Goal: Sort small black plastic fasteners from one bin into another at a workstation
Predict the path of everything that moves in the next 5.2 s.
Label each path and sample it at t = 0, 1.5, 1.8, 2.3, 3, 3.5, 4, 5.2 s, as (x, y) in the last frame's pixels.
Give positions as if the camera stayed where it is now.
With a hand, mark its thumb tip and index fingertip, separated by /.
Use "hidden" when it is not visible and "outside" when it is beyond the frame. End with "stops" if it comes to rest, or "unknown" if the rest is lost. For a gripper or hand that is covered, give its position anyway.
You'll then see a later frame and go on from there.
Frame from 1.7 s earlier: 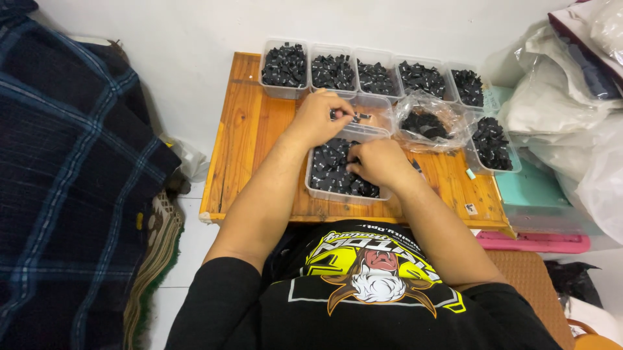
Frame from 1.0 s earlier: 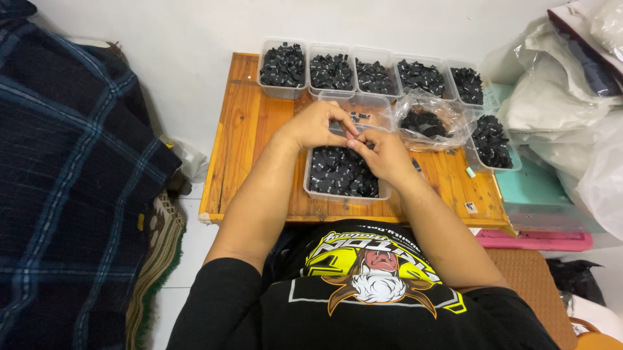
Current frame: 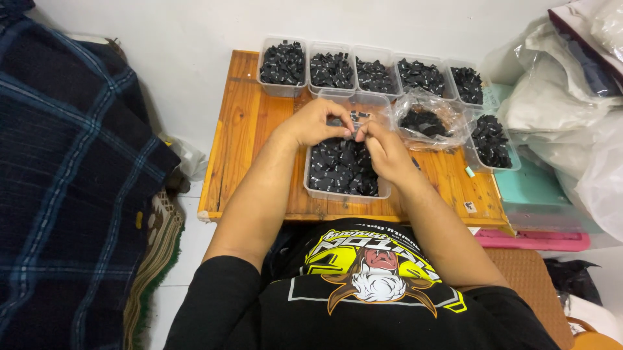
small black fastener: (353, 135) (350, 131) (350, 133) (350, 135) (355, 131) (355, 130) (354, 120) hidden
left hand: (352, 138)/(354, 132) (353, 134)/(354, 126) (354, 132)/(356, 123) (353, 132)/(355, 125) (354, 142)/(354, 129) (352, 139)/(355, 129) (351, 127)/(350, 119) (354, 124)/(354, 121)
right hand: (369, 135)/(353, 134) (349, 146)/(351, 141) (348, 144)/(347, 140) (354, 138)/(354, 134) (355, 139)/(360, 129) (354, 143)/(358, 122) (346, 159)/(348, 146) (351, 147)/(353, 142)

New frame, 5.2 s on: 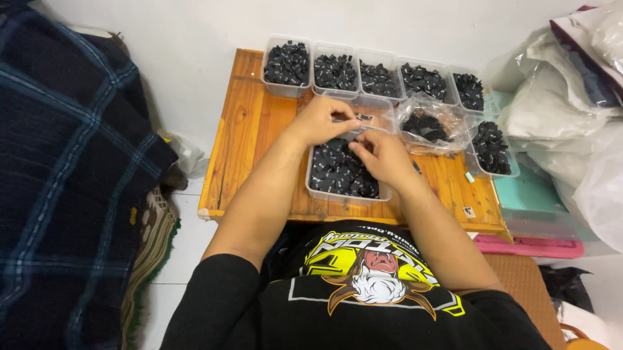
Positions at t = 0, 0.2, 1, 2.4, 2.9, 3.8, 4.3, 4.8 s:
small black fastener: (354, 142) (360, 133) (353, 137) (349, 112) hidden hidden hidden hidden
left hand: (358, 125)/(358, 122) (357, 139)/(359, 131) (353, 136)/(355, 129) (347, 115)/(348, 112) (333, 106)/(335, 104) (349, 128)/(352, 124) (353, 152)/(354, 141) (348, 142)/(352, 140)
right hand: (353, 148)/(356, 144) (357, 140)/(358, 141) (355, 142)/(358, 144) (345, 165)/(346, 152) (347, 173)/(347, 158) (350, 157)/(349, 150) (354, 144)/(357, 136) (351, 170)/(352, 162)

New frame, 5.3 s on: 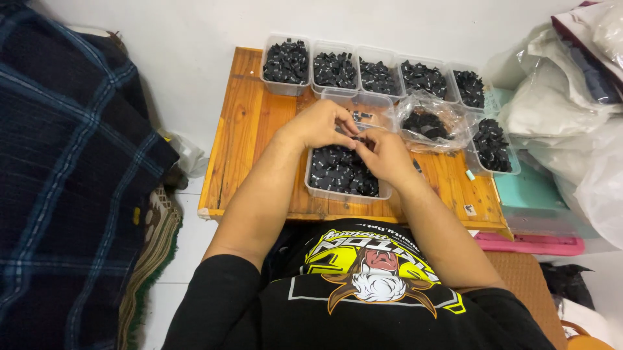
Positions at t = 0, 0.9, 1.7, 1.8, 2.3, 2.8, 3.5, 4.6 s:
small black fastener: hidden (349, 146) (354, 131) (355, 126) (357, 131) (354, 133) (347, 107) hidden
left hand: (354, 150)/(358, 134) (351, 142)/(354, 134) (351, 131)/(357, 127) (348, 130)/(360, 120) (355, 137)/(358, 131) (353, 131)/(357, 125) (341, 108)/(346, 106) (358, 124)/(355, 120)
right hand: (354, 145)/(355, 140) (347, 164)/(354, 158) (353, 145)/(355, 144) (355, 142)/(356, 141) (358, 135)/(359, 134) (353, 142)/(356, 140) (351, 163)/(352, 157) (352, 153)/(353, 148)

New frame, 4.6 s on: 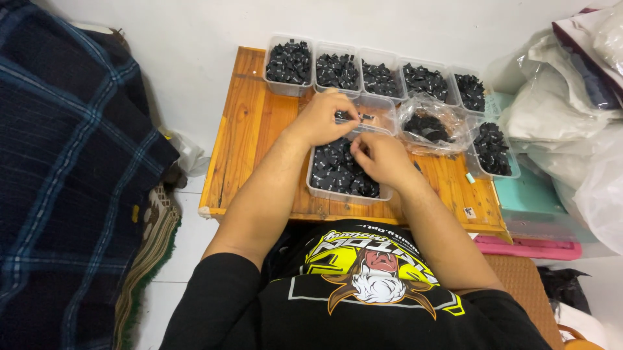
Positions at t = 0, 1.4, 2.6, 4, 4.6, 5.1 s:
small black fastener: (354, 145) (354, 136) (359, 118) (348, 113) stops
left hand: (360, 126)/(357, 122) (354, 128)/(358, 128) (356, 122)/(359, 113) (348, 115)/(349, 104) (348, 117)/(349, 110) (348, 116)/(349, 109)

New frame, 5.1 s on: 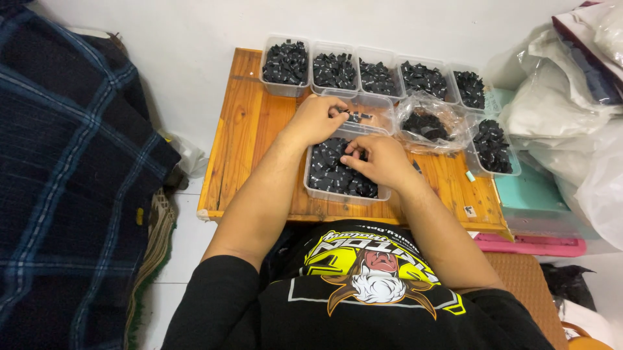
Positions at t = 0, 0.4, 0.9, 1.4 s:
right hand: (345, 162)/(347, 155) (346, 162)/(348, 154) (345, 162)/(348, 154) (346, 175)/(346, 155)

